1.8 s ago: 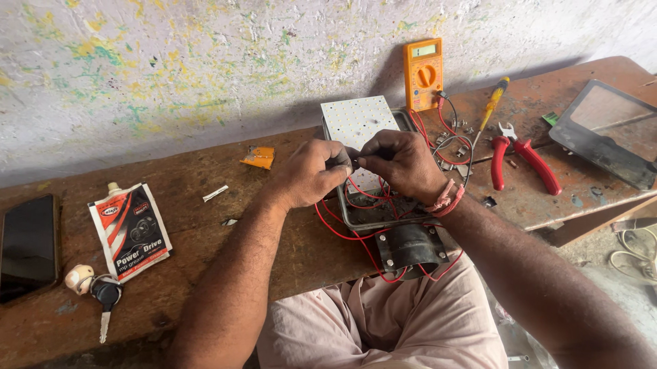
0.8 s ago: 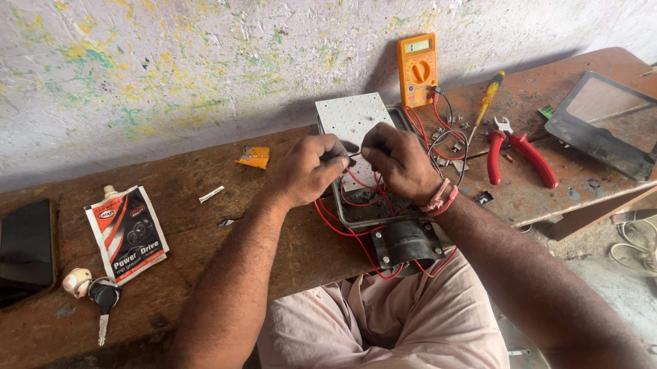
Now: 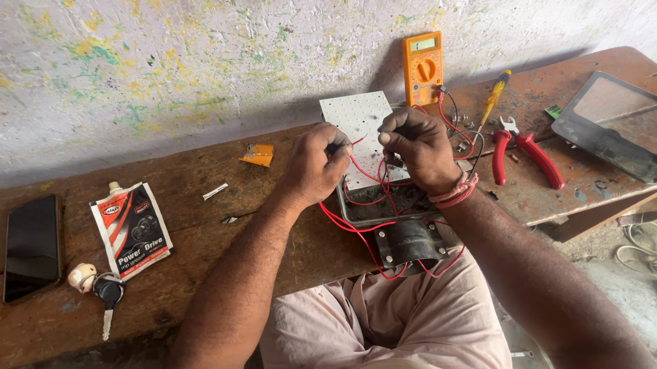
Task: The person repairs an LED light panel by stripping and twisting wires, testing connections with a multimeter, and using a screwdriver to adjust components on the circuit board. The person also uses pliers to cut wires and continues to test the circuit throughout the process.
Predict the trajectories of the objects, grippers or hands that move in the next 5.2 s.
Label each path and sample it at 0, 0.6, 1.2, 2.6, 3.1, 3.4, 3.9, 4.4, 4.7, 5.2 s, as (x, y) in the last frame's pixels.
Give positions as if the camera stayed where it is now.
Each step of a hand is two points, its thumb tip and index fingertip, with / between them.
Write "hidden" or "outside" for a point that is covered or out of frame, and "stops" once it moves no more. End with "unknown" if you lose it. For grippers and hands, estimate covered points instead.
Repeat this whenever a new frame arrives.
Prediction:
left hand: (347, 150)/(343, 151) (353, 155)/(348, 155) (350, 155)/(349, 152) (352, 154)/(349, 152) (357, 158)/(353, 157) (358, 159)/(355, 157) (356, 159)/(352, 159) (357, 160)/(353, 159) (357, 161)/(353, 159) (334, 131)/(330, 135)
right hand: (381, 138)/(385, 135) (372, 149)/(374, 142) (372, 151)/(375, 146) (372, 155)/(379, 147) (374, 148)/(377, 144) (371, 152)/(373, 149) (375, 150)/(378, 141) (373, 152)/(375, 144) (372, 151)/(376, 150) (388, 128)/(393, 131)

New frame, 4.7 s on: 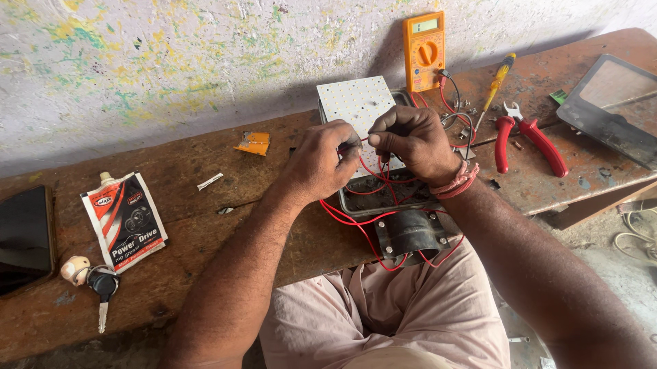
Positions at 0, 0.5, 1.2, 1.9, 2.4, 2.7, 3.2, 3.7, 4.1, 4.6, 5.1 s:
long red power wire: (371, 220) (374, 215) (372, 215) (375, 211) (375, 216) (375, 216) (376, 211) (383, 206) (404, 206) stops
red power wire: (363, 232) (367, 221) (352, 229) (355, 222) (356, 225) (352, 225) (339, 220) (340, 229) stops
red multimeter lead: (469, 141) (470, 144) (464, 145) (465, 144) (466, 144) (466, 144) (494, 126) (497, 127) (464, 106) stops
left hand: (356, 150)/(351, 148) (332, 118)/(328, 123) (351, 127)/(351, 127) (350, 124)/(348, 127) (345, 133)/(337, 141) (349, 139)/(338, 144) (349, 130)/(341, 124) (330, 116)/(326, 93) (284, 78)/(290, 63) (394, 153)/(398, 125) (386, 153)/(395, 129)
right hand: (372, 140)/(376, 138) (389, 115)/(394, 118) (364, 140)/(372, 140) (370, 132)/(377, 135) (368, 135)/(375, 138) (365, 143)/(373, 145) (429, 95)/(419, 73) (633, 45)/(632, 45) (466, 92)/(475, 85) (416, 41)/(421, 35) (413, 59)/(409, 52)

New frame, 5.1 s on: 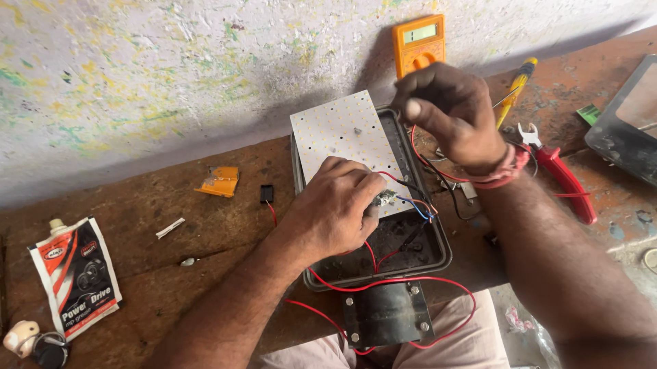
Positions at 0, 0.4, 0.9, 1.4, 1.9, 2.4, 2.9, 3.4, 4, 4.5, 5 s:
yellow-handled screwdriver: (511, 94) (511, 94) (511, 94) (527, 104) (574, 58) (587, 61) (448, 121) (509, 131) (500, 157) (498, 144) (500, 142)
small green circuit board: (383, 198) (379, 198) (376, 201) (377, 204) (375, 204) stops
left hand: (374, 211)/(384, 186) (376, 215)/(384, 173) (381, 221)/(377, 184) (382, 219)/(377, 193) (377, 216)/(372, 191) (377, 219)/(372, 194) (375, 217)/(370, 192) stops
right hand: (407, 106)/(403, 94) (406, 220)/(398, 188) (407, 212)/(397, 189) (506, 124)/(540, 102) (561, 66)/(593, 51) (594, 62)/(558, 61) (399, 150)/(403, 150) (431, 179)/(437, 164) (424, 200)/(431, 192) (416, 196)/(431, 188) (422, 193)/(433, 183)

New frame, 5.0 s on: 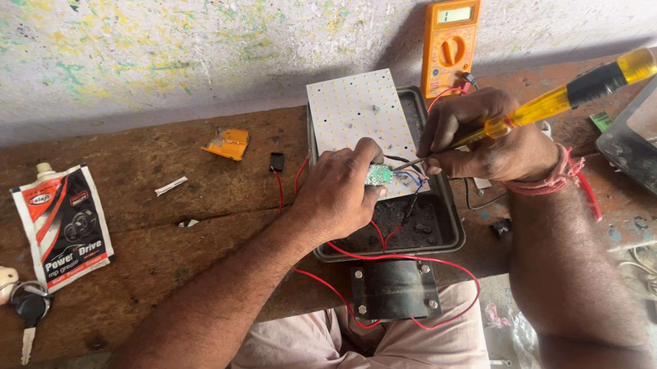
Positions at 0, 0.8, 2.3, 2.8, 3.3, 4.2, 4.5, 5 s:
yellow-handled screwdriver: (520, 117) (534, 108) (578, 155) (500, 248) (499, 254) (505, 258) (497, 249) (503, 252)
right hand: (436, 165)/(449, 155) (438, 159)/(453, 148) (480, 145)/(487, 133) (427, 203)/(440, 198) (423, 203)/(437, 203) (422, 209)/(435, 208) stops

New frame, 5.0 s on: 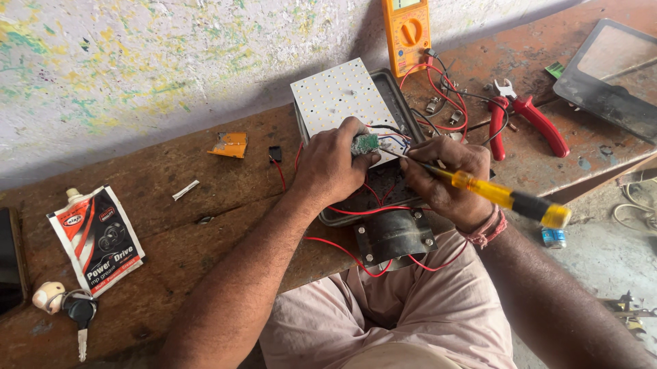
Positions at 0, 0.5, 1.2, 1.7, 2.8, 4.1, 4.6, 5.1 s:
yellow-handled screwdriver: (475, 186) (477, 189) (475, 189) (474, 184) (476, 186) (486, 153) stops
right hand: (404, 163)/(414, 162) (405, 164)/(415, 162) (402, 165)/(415, 163) (404, 163)/(414, 160) (404, 162)/(418, 160) (408, 154)/(414, 146) (406, 153)/(413, 147) (402, 155)/(408, 148)

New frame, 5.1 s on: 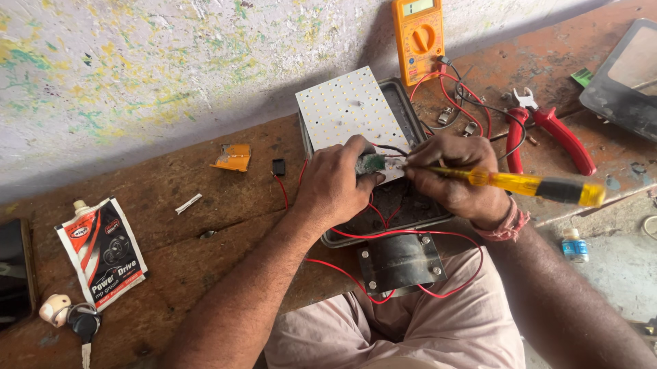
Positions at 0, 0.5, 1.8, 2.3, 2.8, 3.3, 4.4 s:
yellow-handled screwdriver: (496, 179) (493, 176) (474, 188) (472, 187) (476, 192) (476, 186) (473, 188)
right hand: (408, 175)/(414, 168) (404, 172)/(413, 165) (394, 177)/(403, 170) (392, 178)/(401, 172) (396, 177)/(406, 174) (392, 175)/(401, 170) (394, 182)/(404, 177)

